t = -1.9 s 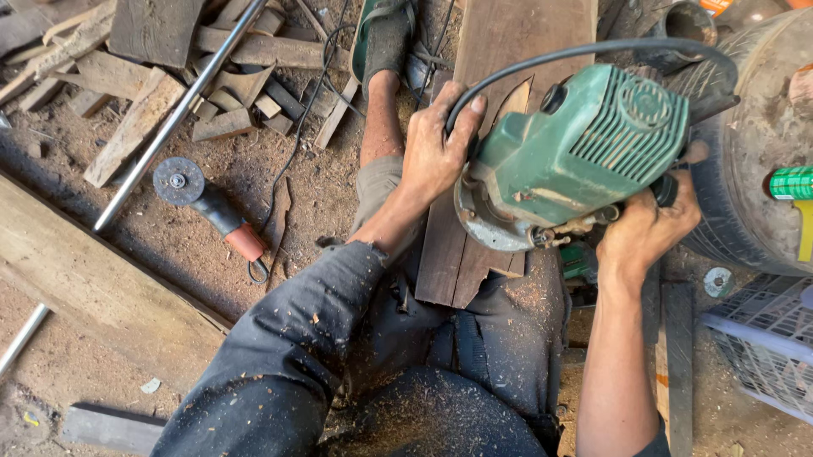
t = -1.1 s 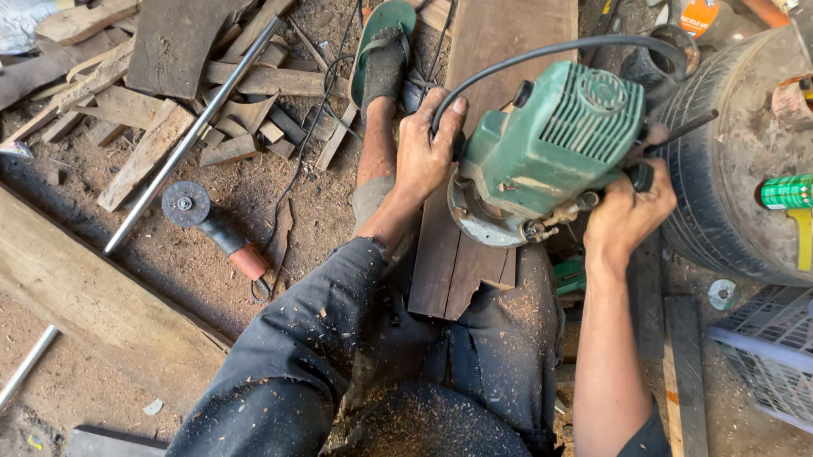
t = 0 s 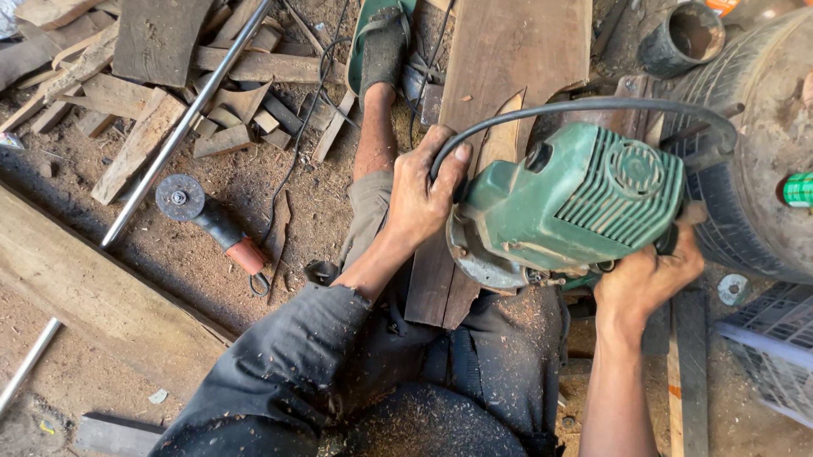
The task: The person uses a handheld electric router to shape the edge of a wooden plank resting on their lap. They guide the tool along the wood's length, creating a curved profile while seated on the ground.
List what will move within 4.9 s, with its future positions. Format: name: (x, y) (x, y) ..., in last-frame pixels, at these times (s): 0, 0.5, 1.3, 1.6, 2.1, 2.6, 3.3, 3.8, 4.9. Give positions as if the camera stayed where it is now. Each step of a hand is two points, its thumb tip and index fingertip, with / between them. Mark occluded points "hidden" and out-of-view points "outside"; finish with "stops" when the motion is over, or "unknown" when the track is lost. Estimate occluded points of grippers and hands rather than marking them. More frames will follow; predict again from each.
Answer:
green electric router: (569, 207) (552, 176) (559, 194) (560, 215) (559, 166) (560, 172) (570, 191) (571, 207) (569, 234)
left hand: (462, 148)/(455, 158) (458, 132)/(452, 144) (462, 146)/(459, 156) (460, 160)/(454, 169) (461, 117)/(459, 129) (467, 119)/(461, 134) (474, 135)/(468, 146) (471, 152)/(464, 162) (470, 180)/(464, 188)
right hand: (646, 222)/(639, 202) (631, 199)/(630, 196) (632, 223)/(628, 219) (652, 226)/(630, 229) (638, 200)/(635, 203) (637, 201)/(635, 199) (644, 225)/(640, 219) (641, 233)/(639, 225) (649, 254)/(642, 241)

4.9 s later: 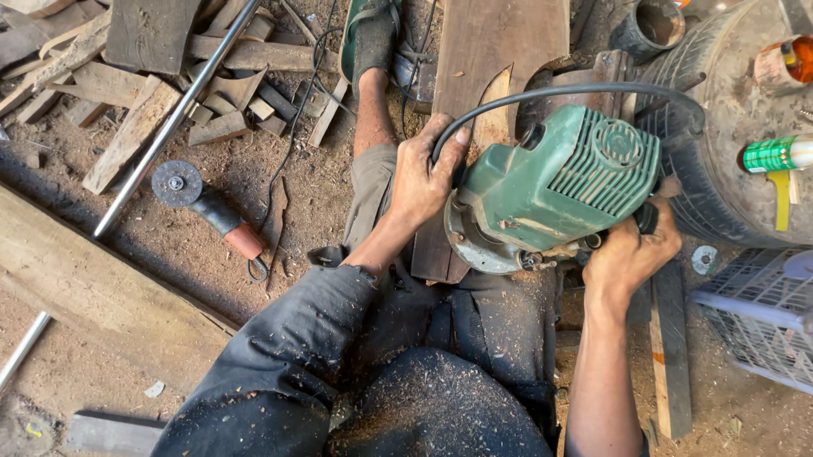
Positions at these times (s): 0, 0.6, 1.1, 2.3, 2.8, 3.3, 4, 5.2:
green electric router: (556, 185) (554, 192) (552, 196) (547, 164) (542, 187) (536, 147) (532, 200) (534, 185)
left hand: (463, 132)/(458, 143) (460, 139)/(457, 150) (460, 143)/(455, 155) (452, 113)/(446, 130) (447, 138)/(445, 149) (443, 102)/(439, 116) (438, 152)/(434, 159) (435, 142)/(432, 150)
right hand: (629, 203)/(623, 192) (625, 215)/(621, 198) (632, 216)/(617, 210) (614, 191)/(612, 175) (624, 203)/(610, 195) (606, 177)/(604, 170) (601, 218)/(600, 199) (606, 201)/(601, 191)

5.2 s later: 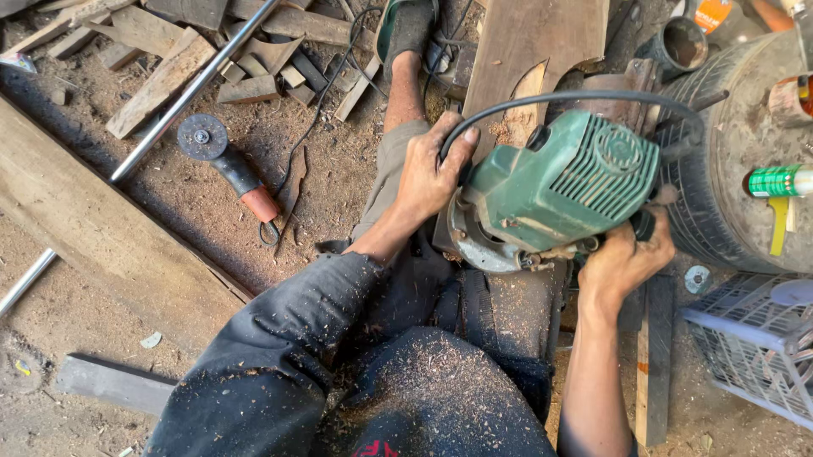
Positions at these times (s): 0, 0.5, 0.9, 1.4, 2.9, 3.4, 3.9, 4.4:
green electric router: (556, 188) (540, 219) (532, 222) (535, 201) (556, 138) (549, 188) (555, 197) (556, 191)
left hand: (470, 133)/(464, 141) (459, 162)/(456, 170) (455, 162)/(451, 170) (458, 147)/(453, 155) (475, 87)/(470, 95) (463, 135)/(456, 147) (469, 141)/(463, 151) (474, 137)/(469, 144)
right hand: (622, 213)/(619, 203) (610, 253)/(609, 244) (606, 254)/(605, 249) (607, 234)/(608, 229) (629, 167)/(628, 165) (619, 216)/(618, 206) (619, 226)/(622, 208) (623, 217)/(624, 200)

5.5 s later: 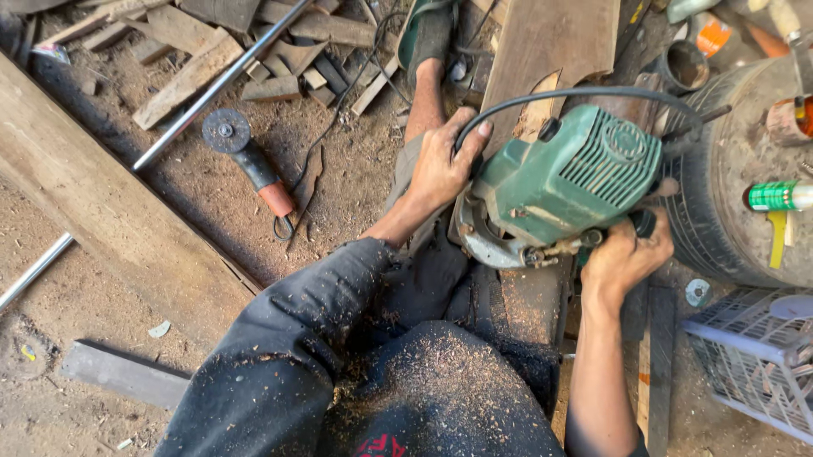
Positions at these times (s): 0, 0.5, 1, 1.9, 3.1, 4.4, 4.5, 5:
green electric router: (561, 183) (563, 198) (567, 174) (570, 198) (580, 168) (580, 130) (582, 118) (581, 147)
left hand: (485, 126)/(478, 133) (485, 137)/(482, 141) (488, 121)/(481, 130) (494, 136)/(486, 139) (500, 118)/(491, 126) (501, 74)/(494, 83) (503, 66)/(498, 75) (499, 96)/(491, 108)
right hand: (619, 221)/(620, 217) (623, 230)/(618, 229) (627, 210)/(629, 209) (627, 226)/(626, 217) (636, 200)/(638, 189) (631, 168)/(635, 170) (635, 164)/(638, 164) (631, 186)/(630, 176)

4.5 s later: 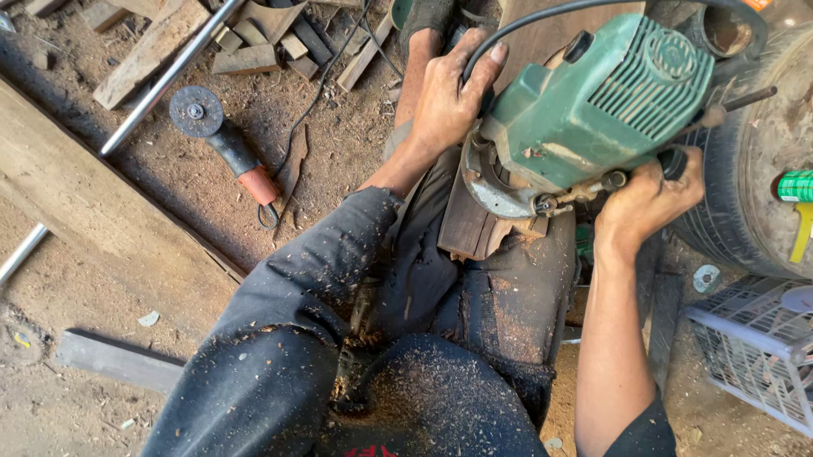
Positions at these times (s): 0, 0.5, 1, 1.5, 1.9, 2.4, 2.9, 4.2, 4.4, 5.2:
green electric router: (589, 113) (588, 148) (589, 130) (586, 130) (569, 183) (577, 173) (590, 143) (591, 137) (596, 123) (599, 112)
left hand: (497, 54)/(492, 63) (492, 90)/(483, 102) (495, 65)/(489, 77) (495, 68)/(489, 75) (478, 122)/(471, 125) (485, 110)/(477, 117) (498, 84)/(488, 93) (497, 76)/(490, 80) (500, 64)/(492, 72) (506, 51)/(496, 54)
right hand: (649, 165)/(652, 165) (643, 191)/(643, 180) (643, 176)/(640, 171) (648, 167)/(649, 149) (632, 214)/(637, 190) (635, 209)/(639, 198) (646, 186)/(647, 185) (647, 183)/(648, 176) (650, 171)/(655, 169) (654, 155)/(656, 146)

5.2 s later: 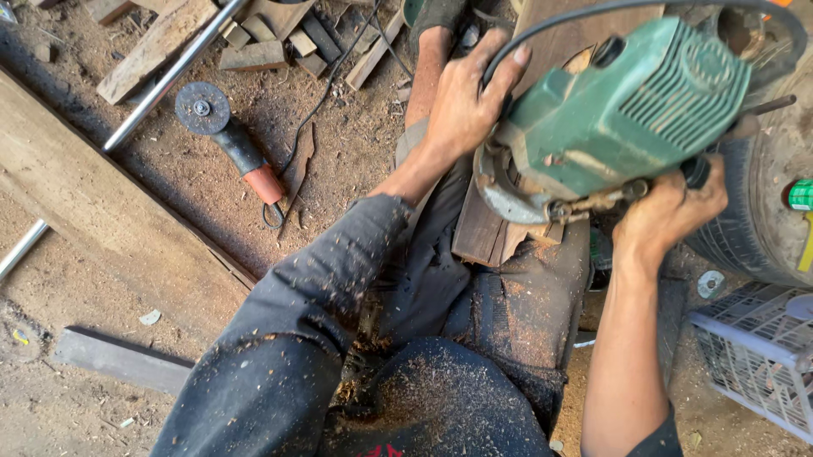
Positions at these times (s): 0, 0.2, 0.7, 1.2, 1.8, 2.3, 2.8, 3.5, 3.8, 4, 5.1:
green electric router: (614, 118) (608, 142) (603, 152) (613, 137) (620, 121) (625, 100) (636, 89) (595, 188) (592, 205) (591, 210) (590, 196)
left hand: (521, 53)/(509, 55) (505, 84)/(495, 92) (505, 88)/(494, 96) (515, 72)/(511, 73) (521, 58)/(521, 47) (533, 43)/(530, 46) unknown
right hand: (668, 163)/(670, 154) (661, 184)/(665, 161) (659, 190)/(661, 182) (663, 191)/(666, 180) (671, 177)/(673, 174) (685, 159)/(686, 163) (685, 149)/(686, 143) (654, 219)/(656, 196) (653, 233)/(657, 204) (651, 245)/(655, 215) (654, 235)/(656, 222)

